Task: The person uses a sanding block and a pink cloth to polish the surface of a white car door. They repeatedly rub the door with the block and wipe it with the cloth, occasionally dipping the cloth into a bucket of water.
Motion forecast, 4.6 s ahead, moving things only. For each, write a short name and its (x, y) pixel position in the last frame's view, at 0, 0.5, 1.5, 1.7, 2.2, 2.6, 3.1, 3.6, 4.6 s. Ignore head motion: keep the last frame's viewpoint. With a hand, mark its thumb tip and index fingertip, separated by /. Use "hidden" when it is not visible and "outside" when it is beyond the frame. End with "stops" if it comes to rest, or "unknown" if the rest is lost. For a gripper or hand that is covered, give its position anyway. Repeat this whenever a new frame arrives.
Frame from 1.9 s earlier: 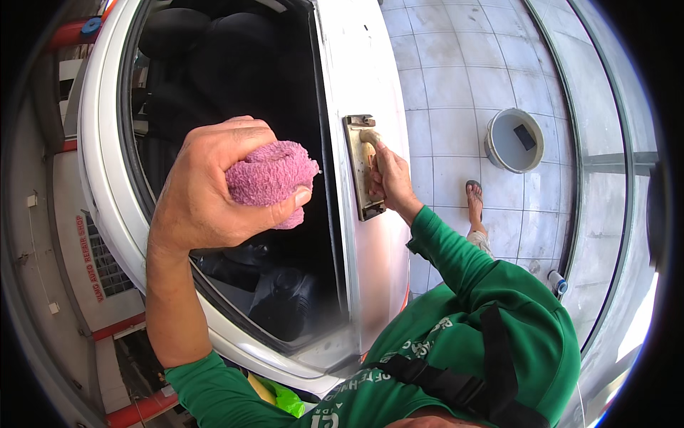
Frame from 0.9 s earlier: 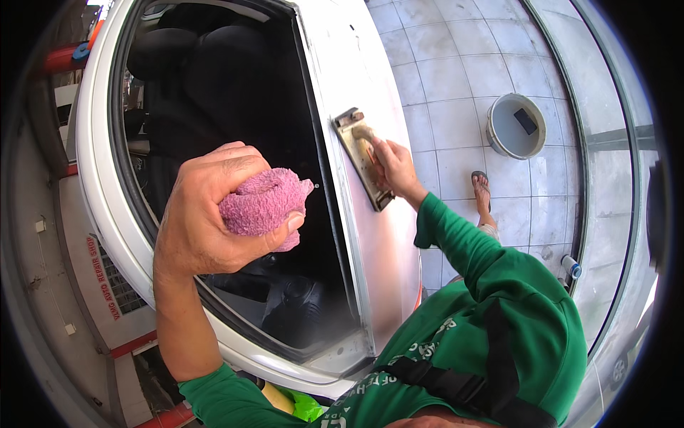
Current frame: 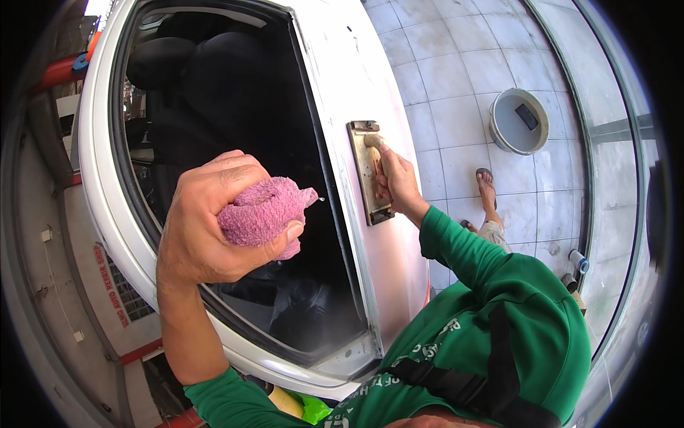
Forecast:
pink cloth: (266, 214) (269, 206) (241, 220) (243, 223) (241, 229) (269, 180) (249, 199) (237, 190) (516, 148)
sanding block with handle: (371, 172) (374, 178) (382, 158) (381, 124) (388, 129) (361, 116) (367, 124) (372, 123) (566, 203)
left hand: (287, 231)/(266, 204) (292, 226)/(268, 198) (242, 219)/(244, 217) (245, 216)/(244, 214) (249, 223)/(244, 220) (285, 201)/(255, 190) (273, 212)/(252, 190) (250, 197)/(235, 185) (520, 154)/(516, 141)
right hand: (379, 136)/(374, 158) (383, 143)/(379, 163) (392, 126)/(386, 137) (375, 82)/(374, 96) (382, 86)/(369, 90) (369, 90)/(369, 110) (377, 101)/(378, 122) (378, 98)/(378, 121) (566, 205)/(566, 208)

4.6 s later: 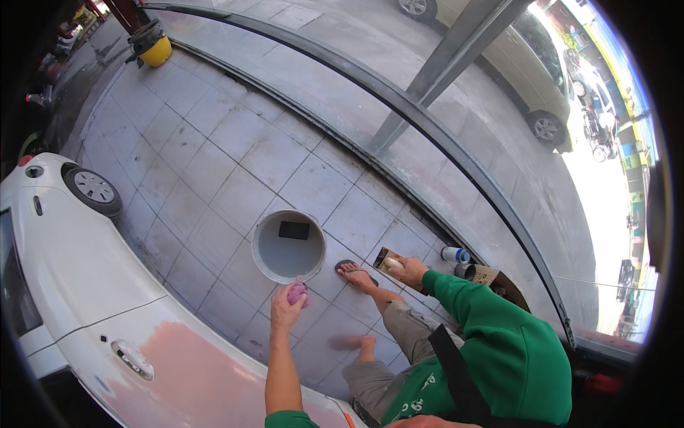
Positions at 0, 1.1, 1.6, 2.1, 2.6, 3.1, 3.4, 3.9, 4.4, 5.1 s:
pink cloth: (297, 293) (306, 287) (130, 376) (183, 422) outside outside outside outside outside outside
sanding block with handle: (392, 264) (401, 272) (385, 294) (399, 357) (419, 384) (436, 400) (430, 422) outside outside outside
left hand: (305, 297)/(292, 285) (311, 296)/(300, 288) (130, 388)/(121, 367) (183, 426)/(177, 423) outside outside outside outside outside outside
right hand: (392, 271)/(396, 265) (401, 277)/(405, 267) (380, 292)/(382, 290) (398, 350)/(401, 350) (418, 377)/(418, 377) (433, 397)/(433, 395) (426, 422)/(427, 418) outside outside/(434, 426) outside

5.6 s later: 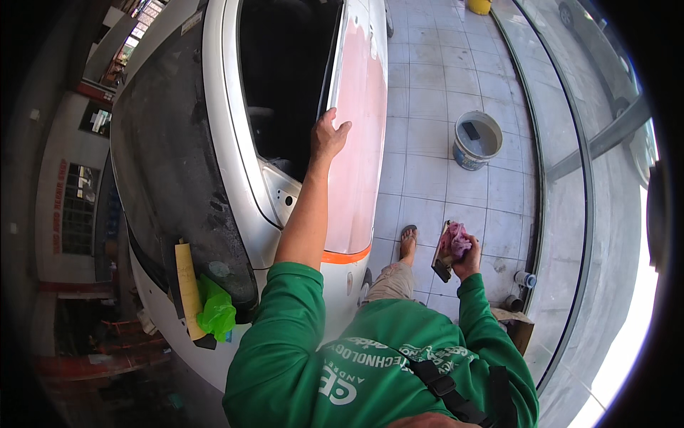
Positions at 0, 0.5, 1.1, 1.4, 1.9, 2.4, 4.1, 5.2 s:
pink cloth: (457, 241) (493, 218) (490, 185) (492, 182) (483, 179) (483, 174) (456, 179) (425, 240)
sanding block with handle: (444, 254) (481, 232) (483, 198) (485, 194) (477, 191) (477, 186) (449, 193) (417, 248)
left hand: (353, 125)/(336, 108) (357, 74)/(326, 59) (350, 63)/(328, 64) (348, 63)/(327, 64) (348, 66)/(327, 66) (334, 62)/(322, 69) (359, 54)/(351, 61) (336, 39)/(328, 37)
right hand: (466, 234)/(458, 232) (505, 212)/(497, 212) (498, 178)/(491, 178) (500, 175)/(492, 175) (490, 172)/(483, 172) (491, 168)/(484, 167) (463, 166)/(456, 168) (430, 234)/(423, 232)

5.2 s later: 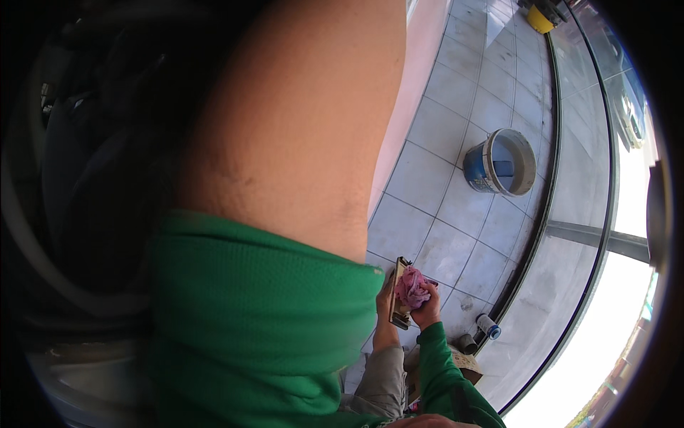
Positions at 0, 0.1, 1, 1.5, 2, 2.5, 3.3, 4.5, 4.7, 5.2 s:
pink cloth: (413, 288) (419, 302) (430, 279) (476, 262) (482, 241) (480, 254) (500, 273) (422, 186) (464, 56) hidden
sanding block with handle: (399, 295) (400, 295) (419, 291) (463, 277) (475, 251) (472, 265) (490, 282) (507, 204) (506, 153) (437, 46)
left hand: outside outside outside outside outside (411, 70)/(409, 9) (422, 9)/outside (419, 166)/(416, 152) (451, 22)/(452, 25) unknown
right hand: (423, 284)/(412, 275) (417, 292)/(407, 283) (443, 274)/(430, 265) (488, 264)/(478, 252) (491, 240)/(483, 229) (492, 253)/(483, 241) (509, 274)/(501, 264) (526, 171)/(509, 181) (533, 133)/(507, 135) (471, 33)/(444, 44)

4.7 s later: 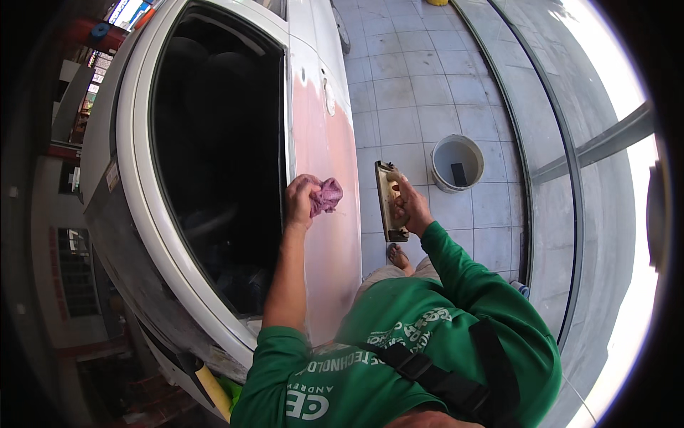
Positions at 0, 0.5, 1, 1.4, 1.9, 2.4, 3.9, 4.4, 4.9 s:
pink cloth: (326, 196) (198, 111) (179, 129) (191, 133) (202, 152) (206, 159) (205, 158) (197, 145) (198, 149)
sanding block with handle: (391, 201) (326, 178) (317, 151) (319, 144) (313, 160) (310, 168) (312, 148) (314, 136) (315, 136)
left hand: (313, 187)/(316, 184) (195, 121)/(200, 103) (173, 140)/(179, 123) (180, 151)/(190, 128) (196, 171)/(202, 146) (200, 178)/(209, 155) (193, 174)/(202, 152) (187, 167)/(197, 143) (186, 168)/(198, 144)
right hand: (402, 179)/(392, 188) (338, 156)/(331, 171) (330, 127)/(324, 144) (331, 123)/(327, 139) (325, 134)/(319, 153) (319, 143)/(313, 161) (323, 124)/(314, 143) (325, 116)/(322, 135) (327, 115)/(322, 133)

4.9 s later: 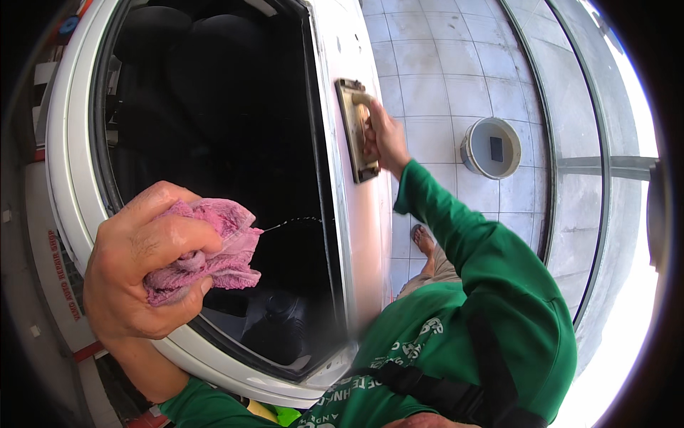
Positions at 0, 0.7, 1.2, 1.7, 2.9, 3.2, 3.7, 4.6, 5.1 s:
pink cloth: (208, 248) (202, 244) (195, 232) (197, 228) (189, 205) (196, 213) (196, 213) (193, 193) (195, 198)
sanding block with handle: (358, 131) (358, 170) (356, 183) (354, 185) (345, 101) (359, 176) (355, 175) (350, 151) (346, 145)
left hand: (199, 287)/(207, 246) (195, 291)/(181, 252) (177, 267)/(177, 227) (180, 269)/(178, 226) (172, 246)/(171, 198) (178, 252)/(182, 207) (175, 248)/(178, 202) (173, 229)/(178, 181) (176, 236)/(183, 191)
right hand: (375, 104)/(366, 126) (375, 136)/(368, 163) (373, 149)/(367, 176) (372, 151)/(363, 174) (361, 67)/(352, 91) (374, 143)/(367, 163) (369, 141)/(361, 166) (363, 112)/(355, 140) (360, 109)/(353, 134)

